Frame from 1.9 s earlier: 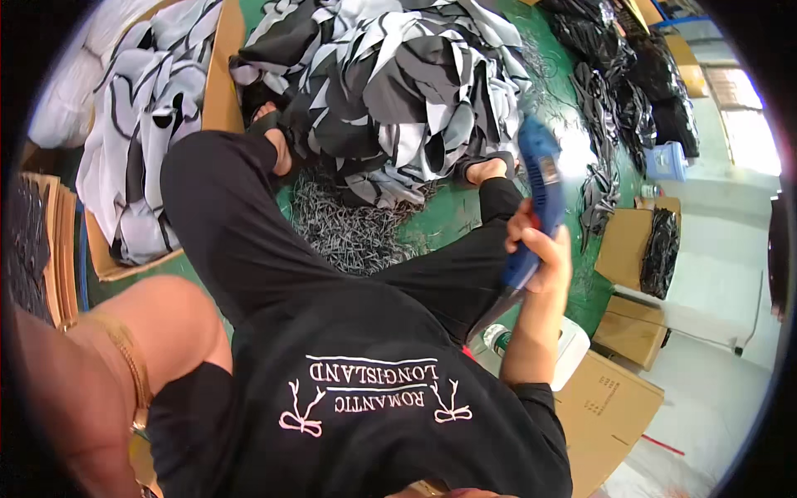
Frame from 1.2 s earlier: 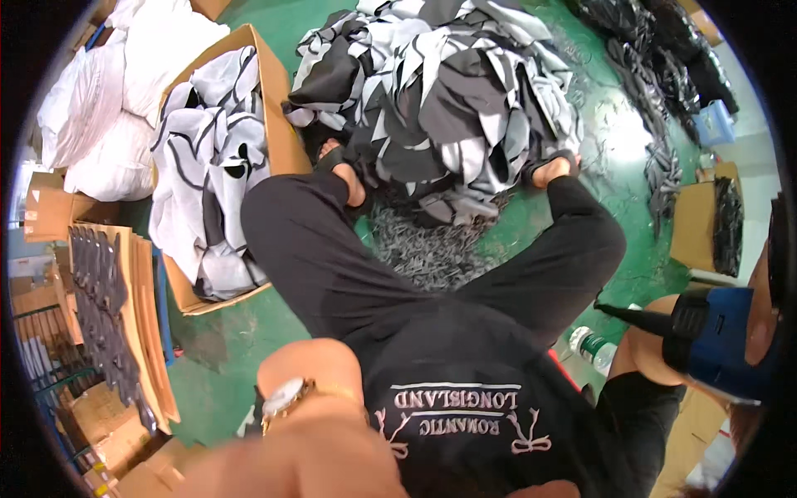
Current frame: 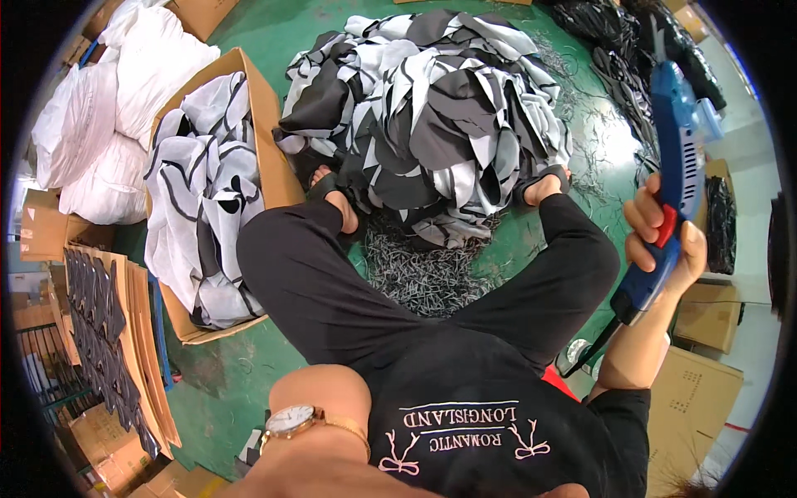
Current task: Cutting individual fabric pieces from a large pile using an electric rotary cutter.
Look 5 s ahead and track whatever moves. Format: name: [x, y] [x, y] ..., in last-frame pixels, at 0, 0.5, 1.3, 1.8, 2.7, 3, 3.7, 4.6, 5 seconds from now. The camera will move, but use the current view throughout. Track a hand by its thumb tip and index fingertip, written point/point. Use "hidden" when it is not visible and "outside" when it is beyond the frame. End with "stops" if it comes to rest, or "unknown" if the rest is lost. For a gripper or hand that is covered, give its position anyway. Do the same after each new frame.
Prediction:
blue electric fabric cutter: [675, 187] [602, 177] [528, 183] [513, 196] [491, 213] [508, 267] [504, 269] [498, 257] [479, 219]
grey fabric piece with black trim: hidden [476, 185] [469, 203] [479, 248] [424, 224] [408, 210] [394, 210] [402, 226] [425, 230]
left hand: outside [457, 187]/[457, 188] [437, 195]/[454, 194] [486, 277]/[489, 251] [435, 230]/[443, 226] [415, 216]/[422, 212] [414, 221]/[416, 210] [420, 250]/[424, 239] [446, 259]/[452, 242]
right hand: [693, 227]/[645, 173] [616, 205]/[582, 178] [521, 217]/[515, 187] [497, 221]/[503, 209] [484, 251]/[489, 224] [505, 304]/[507, 280] [503, 308]/[502, 287] [499, 304]/[496, 280] [464, 271]/[481, 234]

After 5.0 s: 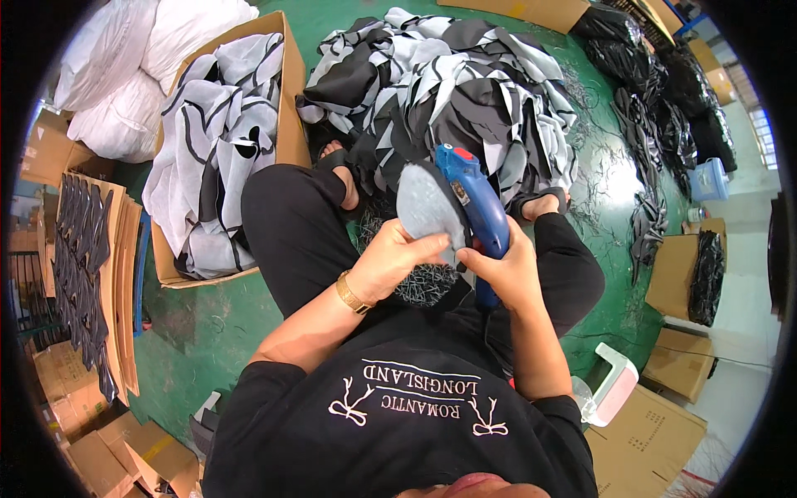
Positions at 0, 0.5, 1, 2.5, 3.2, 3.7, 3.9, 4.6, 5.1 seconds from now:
blue electric fabric cutter: [481, 209] [507, 256] [503, 270] [519, 247] [498, 274] [499, 265] [508, 250] [510, 261] [513, 263]
grey fabric piece with black trim: [430, 209] [412, 204] [408, 204] [422, 228] [424, 240] [434, 239] [441, 226] [435, 215] [432, 222]
left hand: [445, 237]/[453, 224] [413, 189]/[413, 179] [419, 199]/[421, 180] [423, 188]/[430, 172] [435, 198]/[445, 184] [448, 216]/[452, 184] [457, 228]/[466, 196] [433, 191]/[437, 179] [440, 218]/[441, 205]
right hand: [459, 254]/[479, 224] [500, 297]/[497, 275] [499, 312]/[494, 289] [520, 286]/[508, 272] [500, 313]/[488, 293] [507, 302]/[489, 290] [512, 287]/[493, 273] [503, 300]/[504, 276] [509, 304]/[511, 278]

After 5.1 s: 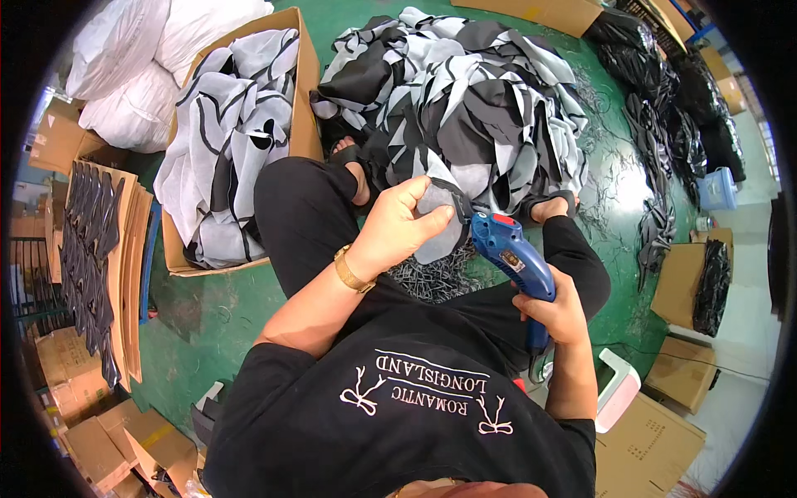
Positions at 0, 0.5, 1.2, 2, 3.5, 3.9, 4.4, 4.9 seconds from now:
blue electric fabric cutter: [521, 261] [516, 260] [523, 281] [518, 263] [490, 201] [492, 204] [520, 222] [515, 258]
grey fabric piece with black trim: [442, 218] [437, 229] [435, 232] [448, 231] [461, 260] [456, 255] [436, 205] [425, 184]
left hand: [450, 213]/[452, 202] [437, 246]/[446, 237] [446, 208]/[448, 193] [454, 232]/[464, 209] [471, 246]/[471, 242] [450, 185]/[470, 192] [445, 182]/[452, 174] [448, 191]/[449, 175]
right hand: [515, 302]/[518, 277] [517, 301]/[512, 274] [522, 317]/[510, 305] [515, 299]/[503, 286] [477, 243]/[489, 216] [485, 252]/[493, 219] [508, 259]/[512, 236] [509, 296]/[508, 275]

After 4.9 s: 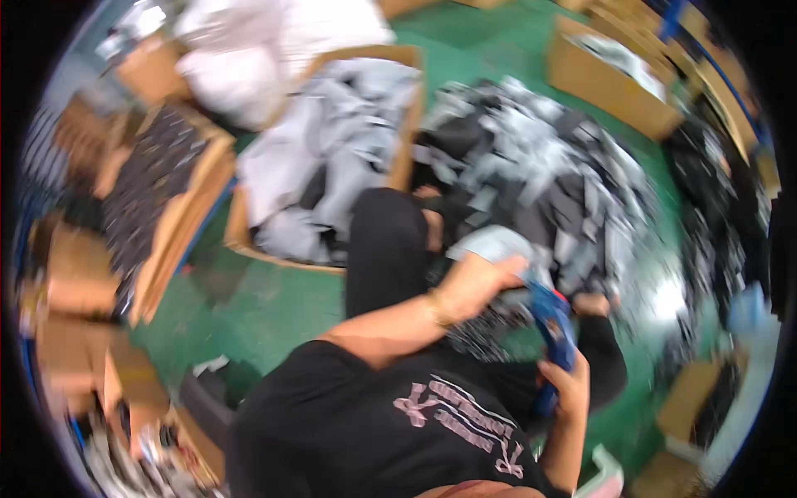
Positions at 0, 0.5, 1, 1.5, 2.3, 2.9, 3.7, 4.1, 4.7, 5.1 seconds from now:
blue electric fabric cutter: [557, 336] [564, 326] [563, 338] [556, 339] [566, 329] [553, 284] [549, 357] [557, 345] [550, 289] [558, 344]
grey fabric piece with black trim: [504, 253] [503, 259] [509, 258] [507, 258] [514, 279] [515, 292] [521, 282] [522, 284] [508, 310] [512, 272]
left hand: [522, 264]/[526, 251] [524, 276]/[530, 266] [514, 258]/[519, 248] [523, 272]/[525, 264] [516, 299]/[525, 282] [527, 290]/[533, 278] [519, 290]/[535, 276] [521, 297]/[536, 282] [525, 284]/[531, 285] [512, 274]/[518, 269]
right hand: [543, 367]/[546, 350] [552, 353]/[552, 341] [546, 366]/[550, 349] [542, 371]/[545, 354] [554, 357]/[556, 342] [533, 313]/[544, 298] [543, 387]/[533, 376] [551, 369]/[541, 357] [533, 320]/[544, 303] [546, 371]/[550, 352]

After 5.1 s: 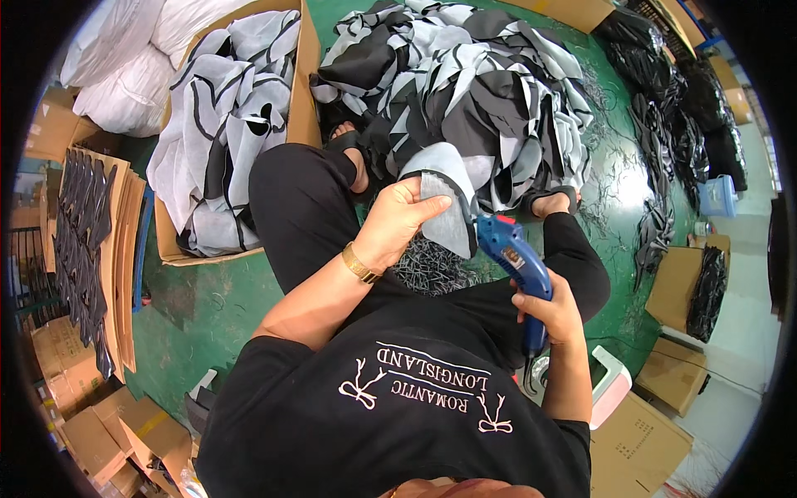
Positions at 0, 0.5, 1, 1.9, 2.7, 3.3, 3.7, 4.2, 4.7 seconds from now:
blue electric fabric cutter: [523, 265] [512, 260] [516, 266] [539, 230] [522, 234] [497, 250] [494, 243] [571, 189] [586, 180]
grey fabric piece with black trim: [446, 197] [444, 217] [439, 235] [429, 227] [366, 195] [412, 225] [403, 226] [225, 158] [212, 175]
left hand: [446, 200]/[453, 191] [444, 206]/[448, 195] [437, 228]/[443, 218] [419, 207]/[428, 185] [346, 170]/[357, 163] [411, 196]/[417, 202] [405, 210]/[411, 203] [151, 187]/[162, 168] [328, 125]/[328, 114]
right hand: [515, 299]/[516, 275] [508, 299]/[505, 276] [515, 305]/[508, 279] [534, 267]/[525, 251] [512, 270]/[506, 250] [491, 292]/[487, 262] [491, 283]/[486, 258] [564, 215]/[551, 198] [583, 196]/[568, 182]

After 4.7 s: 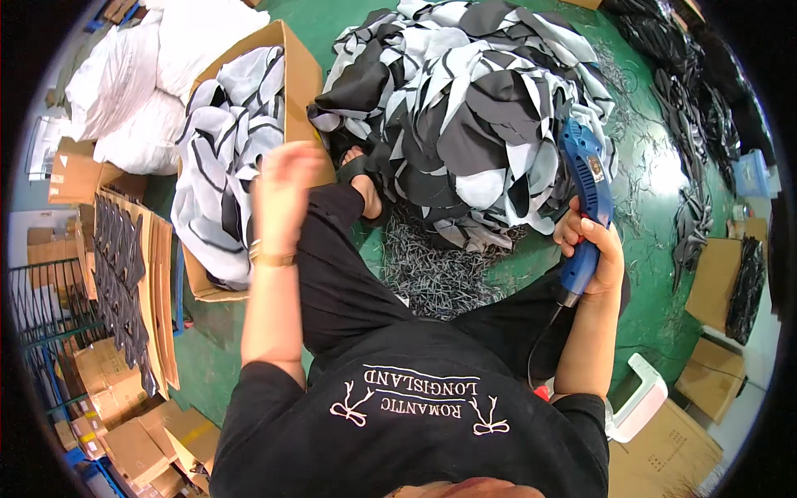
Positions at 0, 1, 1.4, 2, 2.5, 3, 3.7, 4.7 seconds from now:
blue electric fabric cutter: [593, 199] [480, 227] [548, 210] [468, 242] [516, 266] [500, 300] [502, 299] [504, 265]
grey fabric piece with black trim: [218, 232] [204, 266] stops
grey fabric piece with black trim: [482, 187] [450, 306] [488, 261] [426, 232] [404, 225] [397, 214] [383, 213] [421, 246]
left hand: [311, 173]/[310, 161] [452, 278]/[476, 252] [427, 319]/[451, 302] [399, 245]/[427, 231] [402, 235]/[401, 216] [409, 239]/[402, 212] [407, 258]/[392, 214] [420, 294]/[430, 263]
right hand: [587, 222]/[573, 202] [470, 285]/[485, 237] [528, 232]/[532, 224] [447, 283]/[464, 246] [495, 307]/[502, 273] [489, 344]/[494, 314] [495, 342]/[499, 312] [487, 313]/[491, 283]

